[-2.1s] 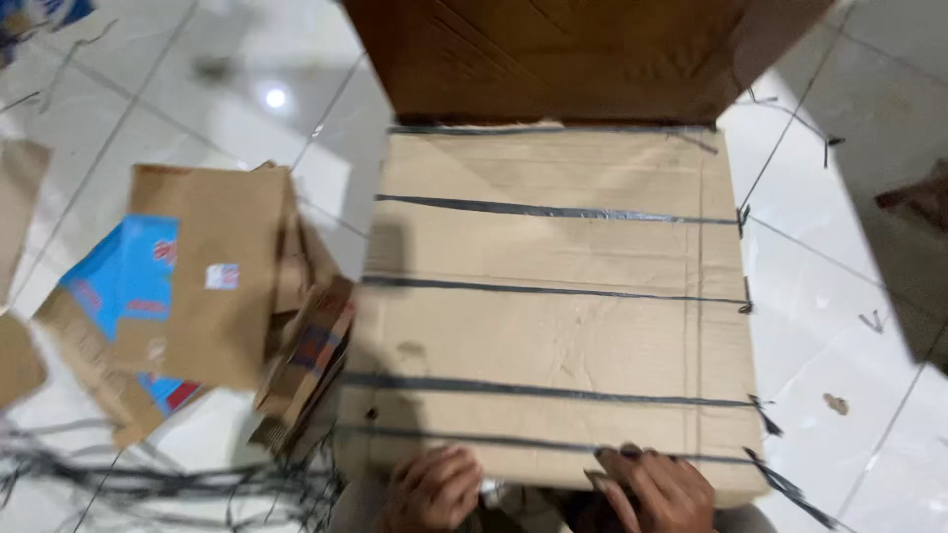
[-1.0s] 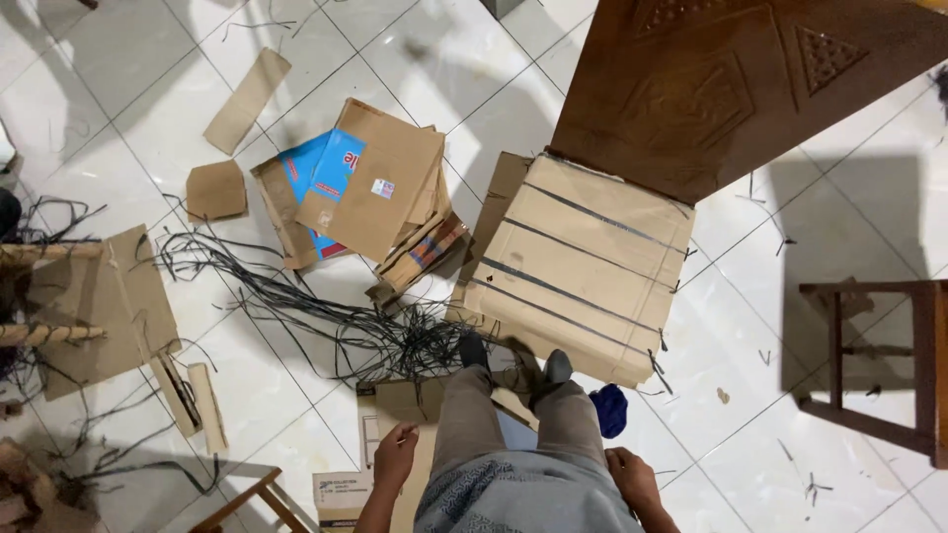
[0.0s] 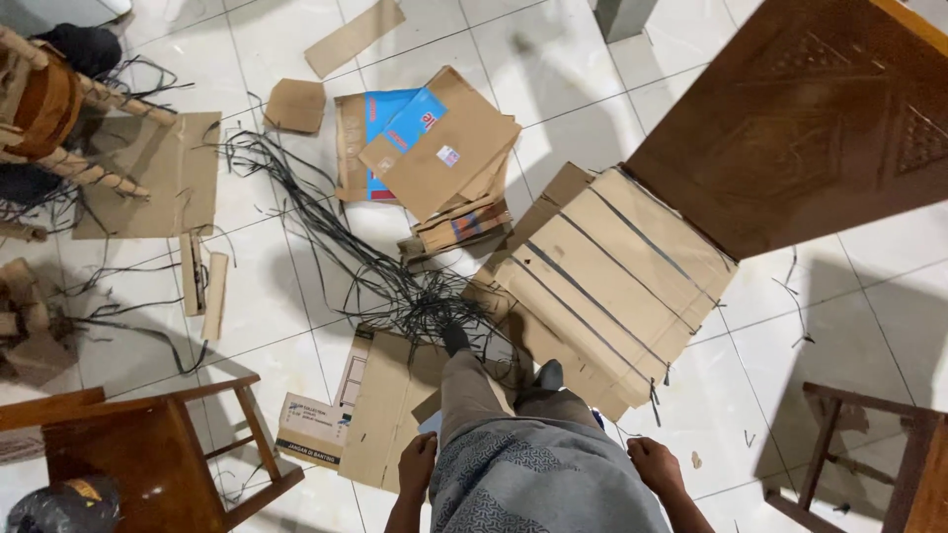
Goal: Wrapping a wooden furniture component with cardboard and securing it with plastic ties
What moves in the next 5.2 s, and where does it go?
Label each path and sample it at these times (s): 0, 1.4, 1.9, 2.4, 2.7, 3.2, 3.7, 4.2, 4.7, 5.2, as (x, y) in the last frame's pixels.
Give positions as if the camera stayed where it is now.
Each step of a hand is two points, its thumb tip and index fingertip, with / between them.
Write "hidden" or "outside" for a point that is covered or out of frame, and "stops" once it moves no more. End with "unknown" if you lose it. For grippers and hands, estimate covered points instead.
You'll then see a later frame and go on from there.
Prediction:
left hand: (435, 439)/(437, 436) (341, 394)/(348, 395) (325, 377)/(334, 377) (333, 325)/(338, 335) (353, 238)/(361, 240) (383, 204)/(384, 213) (425, 157)/(425, 161) (531, 7)/(527, 15) (591, 36)/(589, 46) (656, 41)/(648, 50)
right hand: (631, 442)/(632, 448) (535, 391)/(536, 402) (521, 364)/(524, 371) (521, 319)/(525, 331) (545, 284)/(544, 295) (568, 241)/(567, 253) (545, 289)/(535, 301) (567, 166)/(558, 185) (503, 187)/(491, 197) (567, 175)/(554, 183)

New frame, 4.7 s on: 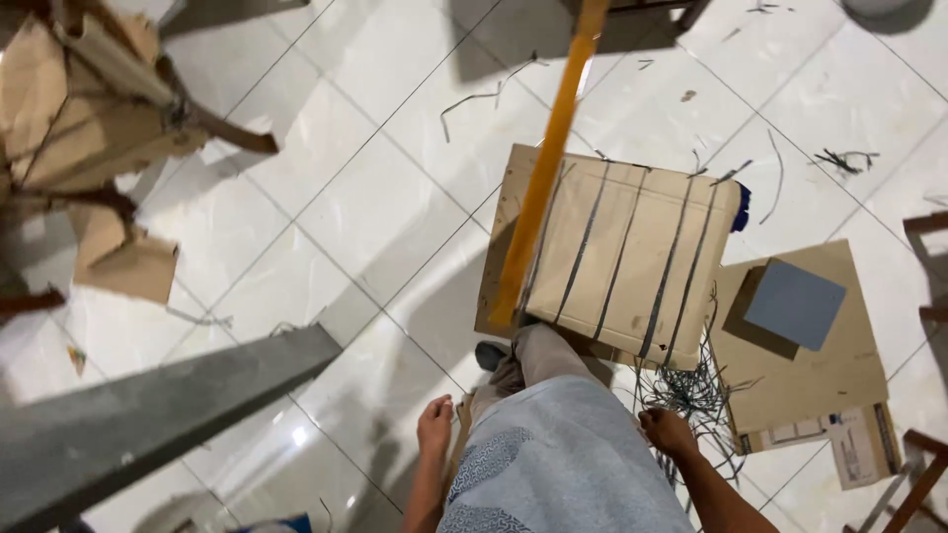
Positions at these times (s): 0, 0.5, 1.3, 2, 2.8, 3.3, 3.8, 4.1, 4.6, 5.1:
folded cardboard with blue print and white sticker: (511, 463) (511, 463) (511, 463) (511, 463) (511, 463) (511, 463) (535, 469) (573, 449) (588, 443) (588, 443)
plain brown folded cardboard sheet: (532, 400) (532, 400) (532, 400) (532, 400) (532, 400) (532, 400) (532, 400) (532, 400) (532, 400) (479, 431)
left hand: (448, 403)/(450, 397) (430, 340)/(431, 340) (409, 283)/(407, 285) (433, 382)/(432, 372) (422, 402)/(424, 398) (463, 440)/(465, 445) (501, 448)/(519, 434) (531, 425)/(537, 399) (528, 429)/(534, 411) (525, 427)/(528, 413)
right hand: (639, 415)/(644, 419) (614, 365)/(611, 369) (421, 488)/(419, 484) (401, 532)/(401, 522) (422, 453)/(415, 446) (454, 441)/(443, 432) (488, 430)/(489, 422) (523, 418)/(523, 404) (455, 428)/(445, 432) (474, 434)/(472, 428)

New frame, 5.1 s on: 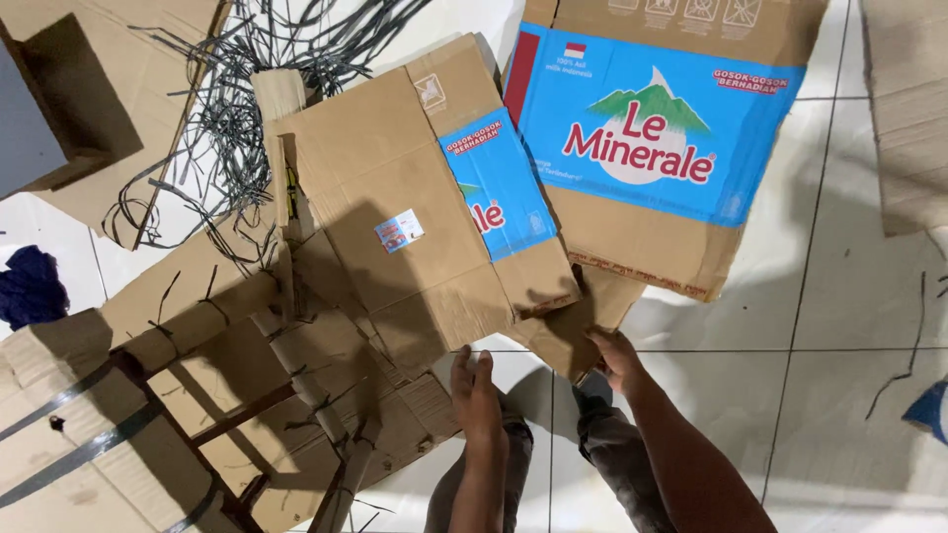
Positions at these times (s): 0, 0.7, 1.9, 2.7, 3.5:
plain brown folded cardboard sheet: (581, 318) (572, 325) outside outside hidden
left hand: (485, 360)/(469, 348) (481, 357)/(475, 348) outside unknown
right hand: (589, 330)/(585, 331) (583, 341)/(578, 338) outside unknown

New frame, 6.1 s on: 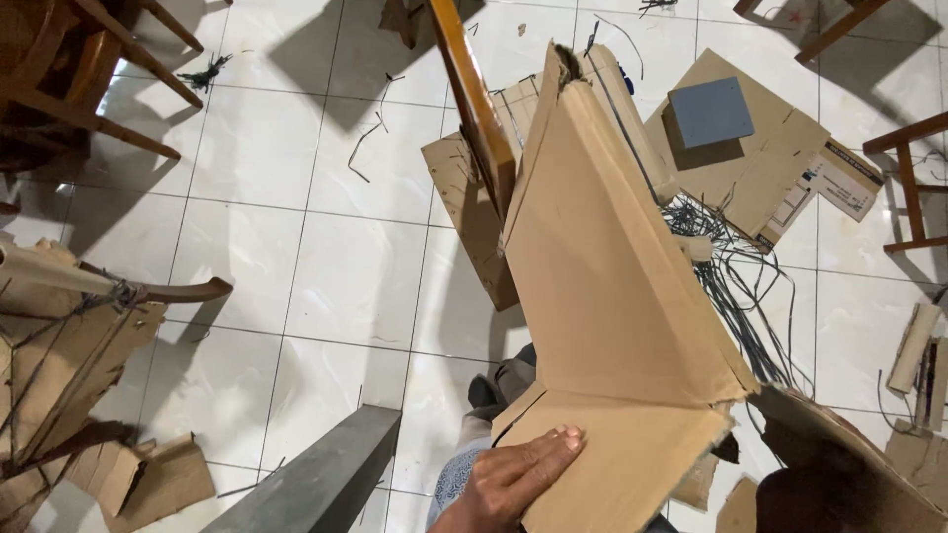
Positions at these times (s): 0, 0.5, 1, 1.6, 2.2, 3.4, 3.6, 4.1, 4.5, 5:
plain brown folded cardboard sheet: (622, 303) (588, 350) (550, 227) (488, 109) (453, 64) (448, 54) (442, 50) (442, 54) stops
left hand: (564, 480)/(572, 440) outside/(530, 490) (511, 386)/(501, 354) (478, 228)/(462, 200) (485, 203)/(454, 140) (493, 191)/(466, 119) (490, 188)/(469, 113) (486, 186)/(473, 110) (487, 189)/(467, 108) (493, 198)/(466, 119)

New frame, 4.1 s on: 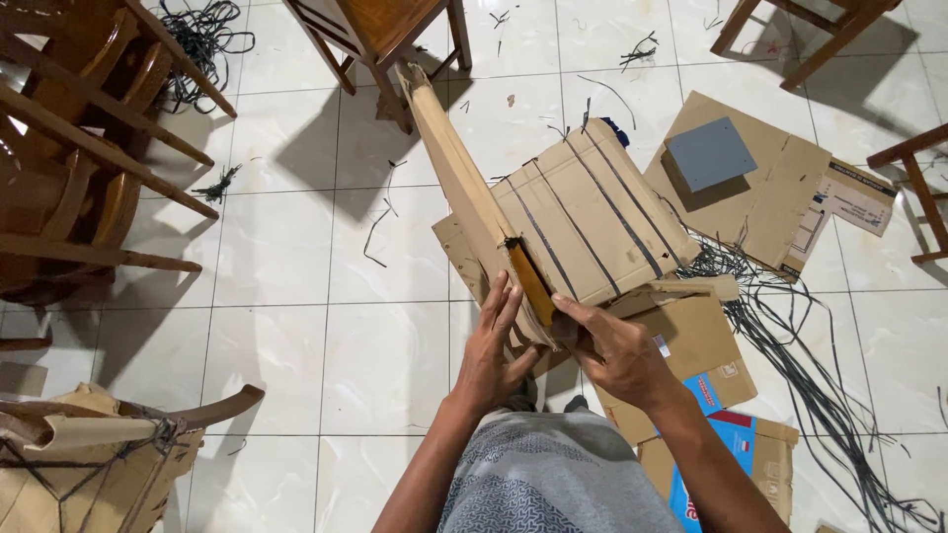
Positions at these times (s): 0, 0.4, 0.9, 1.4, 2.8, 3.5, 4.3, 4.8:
plain brown folded cardboard sheet: (471, 207) (477, 207) (472, 204) (480, 204) (473, 208) (478, 218) (477, 229) (477, 229)
left hand: (540, 342)/(521, 282) (540, 342)/(512, 276) (544, 344)/(507, 273) (565, 339)/(500, 277) (548, 331)/(511, 279) (568, 314)/(543, 307) (574, 361)/(527, 339) (575, 371)/(524, 359)
right hand: (581, 340)/(555, 301) (579, 351)/(561, 308) (564, 321)/(553, 287) (570, 324)/(560, 298) (566, 338)/(560, 302) (603, 437)/(608, 429) (710, 508)/(704, 510) (739, 528)/(727, 532)

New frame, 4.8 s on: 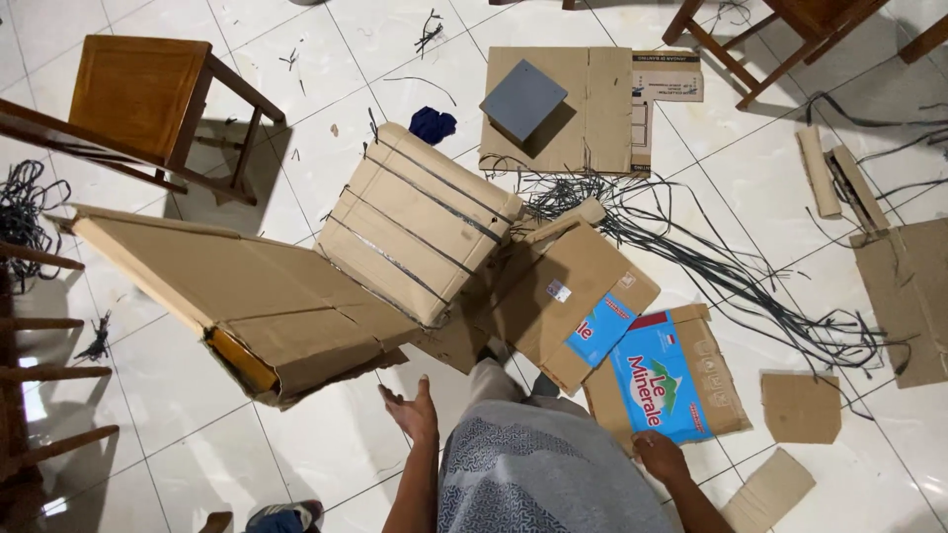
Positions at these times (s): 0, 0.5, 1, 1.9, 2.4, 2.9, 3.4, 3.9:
plain brown folded cardboard sheet: (252, 303) (244, 306) (248, 308) (258, 314) (249, 316) (237, 323) (271, 318) (271, 318)
left hand: (424, 376)/(379, 387) (366, 331)/(371, 336) (372, 332)/(377, 338) (367, 338)/(376, 337) (371, 344)/(377, 338) (364, 340)/(369, 341) (429, 353)/(415, 372) (515, 321)/(502, 324)
right hand: (635, 435)/(633, 442) (591, 383)/(593, 387) (585, 379)/(580, 386) (577, 383)/(579, 389) (583, 407)/(580, 413) (587, 404)/(588, 412) (615, 400)/(611, 415) (653, 348)/(650, 354)

